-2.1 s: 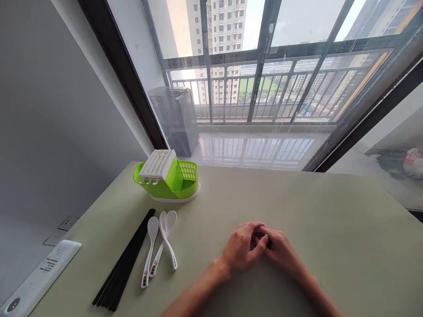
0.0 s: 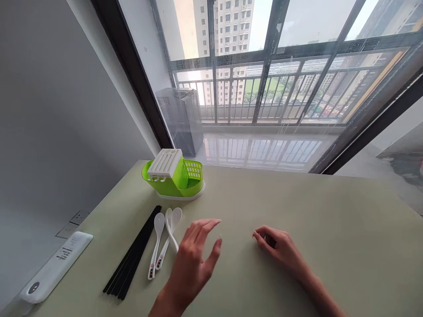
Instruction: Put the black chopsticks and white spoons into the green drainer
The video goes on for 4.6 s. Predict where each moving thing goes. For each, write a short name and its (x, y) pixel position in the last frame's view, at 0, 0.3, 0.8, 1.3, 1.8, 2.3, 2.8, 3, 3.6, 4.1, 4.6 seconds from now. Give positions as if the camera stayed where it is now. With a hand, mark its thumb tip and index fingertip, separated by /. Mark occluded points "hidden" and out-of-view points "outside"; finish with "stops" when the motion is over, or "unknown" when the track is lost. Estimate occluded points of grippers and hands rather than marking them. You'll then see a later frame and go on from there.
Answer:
pair of black chopsticks: (137, 253) (137, 253) (137, 253) (138, 248) (133, 251) (121, 243) (167, 265) (213, 259) (243, 258) (227, 246) (228, 241)
pair of black chopsticks: (133, 253) (133, 253) (133, 253) (136, 247) (131, 251) (121, 243) (167, 265) (213, 260) (243, 258) (227, 246) (227, 241)
pair of black chopsticks: (131, 252) (131, 252) (131, 252) (134, 246) (130, 249) (121, 243) (168, 263) (213, 258) (242, 257) (226, 245) (226, 240)
left hand: (217, 240)/(220, 222) (142, 240)/(134, 229) (137, 251)/(127, 237) (135, 254)/(129, 243) (132, 253)/(130, 249) (125, 245)/(127, 251) (182, 250)/(185, 256) (221, 254)/(221, 262) (242, 262)/(245, 274) (226, 259)/(226, 253) (224, 265)/(223, 240)
right hand: (256, 234)/(256, 242) (256, 235)/(258, 243) (256, 235)/(258, 242) (255, 235)/(257, 243) (256, 235)/(258, 243) (255, 234)/(257, 242) (255, 234)/(257, 242) (257, 231)/(254, 228) (259, 227)/(244, 220) (251, 236)/(243, 219) (245, 246)/(236, 233)

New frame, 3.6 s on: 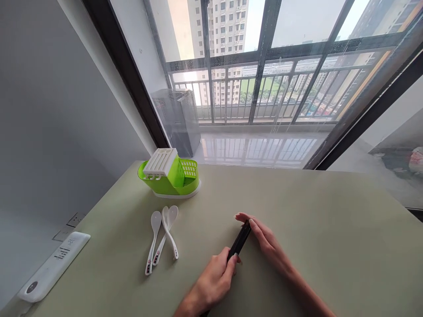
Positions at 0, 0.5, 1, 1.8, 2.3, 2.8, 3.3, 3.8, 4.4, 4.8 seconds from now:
bunch of white spoons: (163, 235) (163, 235) (163, 235) (163, 235) (165, 228) (166, 227) (203, 225) (255, 233) (262, 235) (268, 250)
pair of black chopsticks: (235, 250) (220, 240) (222, 236) (222, 267) stops
pair of black chopsticks: (235, 250) (220, 240) (221, 236) (220, 267) stops
pair of black chopsticks: (235, 250) (220, 240) (221, 236) (212, 268) stops
left hand: (236, 256)/(239, 267) (221, 254)/(221, 249) (220, 260)/(219, 236) (203, 246)/(196, 234) (173, 236)/(151, 231) (164, 240)/(161, 238) (199, 240)/(199, 230) (248, 266)/(249, 234) (263, 289)/(263, 242) (283, 287)/(270, 257)
right hand: (252, 222)/(238, 216) (245, 231)/(237, 215) (239, 241)/(230, 228) (239, 242)/(230, 232) (240, 241)/(231, 233) (240, 240)/(231, 232) (242, 234)/(238, 217) (258, 218)/(251, 213) (260, 219)/(253, 218) (261, 226)/(254, 224)

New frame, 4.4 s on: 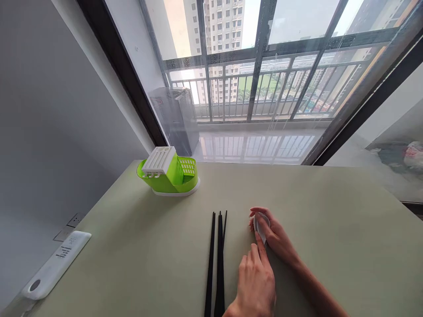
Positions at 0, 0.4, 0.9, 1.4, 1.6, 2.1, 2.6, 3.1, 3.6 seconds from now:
green drainer basket: (168, 174) (168, 174) (168, 174) (169, 175) (177, 176) (228, 178) (249, 181) stops
bunch of white spoons: (260, 230) (266, 244) (272, 264) (271, 263) (273, 261) (272, 254) stops
left hand: (262, 282)/(261, 237) (280, 280)/(268, 251) (244, 231)/(240, 214) (166, 173)/(162, 159) (172, 172)/(172, 161) (234, 178)/(231, 163) (236, 183)/(240, 170) (187, 201)/(181, 213) (189, 203)/(181, 215)
right hand: (258, 214)/(251, 213) (259, 221)/(253, 220) (261, 224)/(252, 224) (261, 225)/(254, 223) (266, 225)/(260, 222) (282, 232)/(278, 219) (304, 246)/(302, 235) (306, 245)/(302, 241) (305, 246)/(301, 243)

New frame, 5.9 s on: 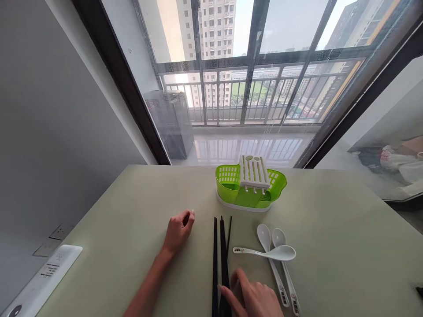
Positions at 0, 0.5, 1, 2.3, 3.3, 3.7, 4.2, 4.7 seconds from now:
pair of black chopsticks: (227, 262) (227, 262) (227, 265) (230, 267) (233, 267) (232, 260) (210, 237) (188, 215)
left hand: (195, 213)/(186, 225) (196, 213)/(187, 226) (196, 213)/(187, 226) (196, 214)/(189, 227) (196, 214)/(189, 227) (213, 225)/(213, 238) (210, 231)/(212, 238) (192, 218)/(194, 218)
right hand: (225, 287)/(235, 289) (225, 284)/(234, 287) (228, 286)/(234, 289) (234, 286)/(237, 290) (237, 285)/(239, 291) (233, 275)/(237, 287) (219, 259)/(221, 267) (195, 219)/(195, 208)

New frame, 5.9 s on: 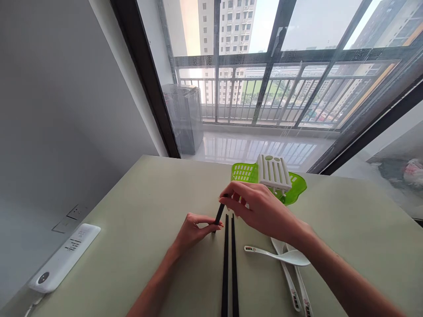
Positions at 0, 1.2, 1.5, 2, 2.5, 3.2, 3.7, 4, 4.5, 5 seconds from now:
pair of black chopsticks: (219, 216) (252, 166) (254, 161) stops
pair of black chopsticks: (234, 266) (234, 266) (234, 266) (234, 262) (238, 258) (237, 259) (238, 261) (237, 256) (226, 248) (227, 252)
left hand: (221, 226)/(224, 225) (217, 218)/(217, 217) (217, 217)/(217, 218) (216, 216)/(216, 218) (216, 215)/(217, 219) (216, 215)/(216, 218) (216, 214)/(217, 218) (219, 216)/(220, 221) (226, 232)/(225, 240) (223, 229)/(225, 234)
right hand: (222, 199)/(225, 204) (256, 141)/(259, 145) (264, 122)/(263, 122) (247, 254)/(240, 259) (242, 266)/(240, 268) (241, 265)/(241, 272) (243, 271)/(242, 275) (238, 263)/(242, 276) (229, 260)/(232, 268) (229, 263)/(237, 271)

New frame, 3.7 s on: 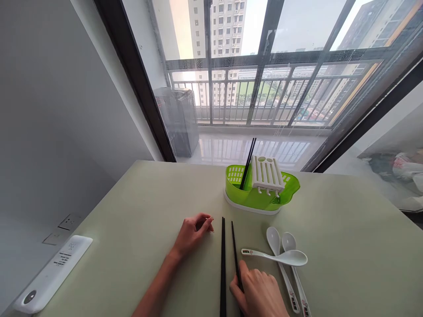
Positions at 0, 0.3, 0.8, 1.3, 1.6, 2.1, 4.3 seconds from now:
pair of black chopsticks: (237, 266) (235, 261) (223, 253) (224, 258) (224, 256) (226, 258) (243, 163)
left hand: (213, 219)/(214, 222) (215, 220)/(217, 226) (222, 238)/(222, 245) (219, 234)/(222, 239) (219, 230)/(221, 236) (220, 232)/(222, 234) (243, 158)/(237, 154)
right hand: (241, 276)/(241, 279) (236, 268)/(240, 281) (227, 265)/(230, 274) (227, 269)/(235, 277) (222, 266)/(237, 280) (225, 270)/(238, 284) unknown

